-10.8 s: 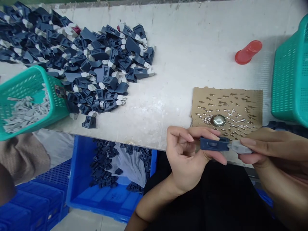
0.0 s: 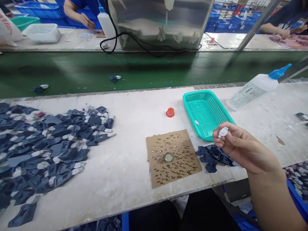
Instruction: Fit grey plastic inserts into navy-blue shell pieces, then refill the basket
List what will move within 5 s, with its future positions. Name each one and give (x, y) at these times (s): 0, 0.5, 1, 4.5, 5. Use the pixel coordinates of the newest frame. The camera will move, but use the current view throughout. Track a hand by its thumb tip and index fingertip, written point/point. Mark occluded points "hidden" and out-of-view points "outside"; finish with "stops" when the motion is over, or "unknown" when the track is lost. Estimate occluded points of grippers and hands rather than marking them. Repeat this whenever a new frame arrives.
navy-blue shell piece: hidden hidden outside (117, 79) (117, 79)
grey plastic insert: (223, 132) (225, 136) (206, 147) (121, 77) (121, 77)
grey plastic insert: hidden hidden hidden (219, 126) (221, 145)
right hand: (223, 133)/(218, 130) (219, 139)/(212, 136) (187, 156)/(190, 150) (222, 127)/(215, 126) (224, 145)/(213, 141)

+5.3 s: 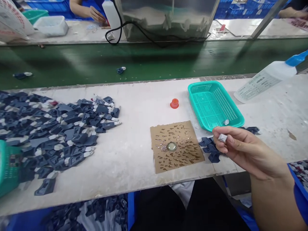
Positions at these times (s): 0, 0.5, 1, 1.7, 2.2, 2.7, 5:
navy-blue shell piece: hidden (136, 166) (122, 171) (107, 178) (114, 180) (125, 176) (105, 85)
grey plastic insert: (222, 137) (205, 150) (177, 149) (173, 150) (166, 157) (158, 166) (110, 86)
grey plastic insert: (226, 122) (226, 122) (226, 122) (226, 122) hidden hidden (189, 144)
right hand: (222, 138)/(211, 132) (206, 149)/(205, 141) (182, 149)/(179, 147) (175, 150)/(174, 151) unknown

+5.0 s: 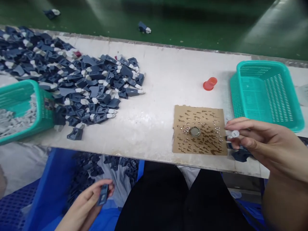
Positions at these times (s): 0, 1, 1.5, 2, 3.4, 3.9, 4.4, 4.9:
navy-blue shell piece: (103, 194) (176, 149) (182, 155) (182, 160) hidden hidden hidden hidden
grey plastic insert: (233, 134) hidden hidden (193, 160) hidden hidden hidden hidden
green plastic basket: (266, 96) (266, 96) (266, 96) (266, 96) outside outside outside outside
left hand: (109, 184)/(113, 183) (186, 158)/(180, 147) (194, 166)/(191, 156) (195, 181)/(189, 162) unknown

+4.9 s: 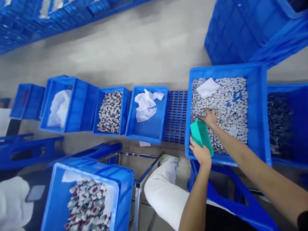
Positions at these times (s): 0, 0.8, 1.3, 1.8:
green plastic basket: (202, 137) (206, 136) (208, 135) (212, 135)
bunch of grey plastic inserts: hidden (209, 137) (212, 136) (215, 132)
left hand: (203, 148)/(192, 139) (207, 149)/(196, 141) (209, 142)/(200, 141) (218, 142)/(213, 144)
right hand: (201, 114)/(206, 109) (220, 117)/(225, 114) (213, 128)/(213, 124) (200, 117)/(200, 113)

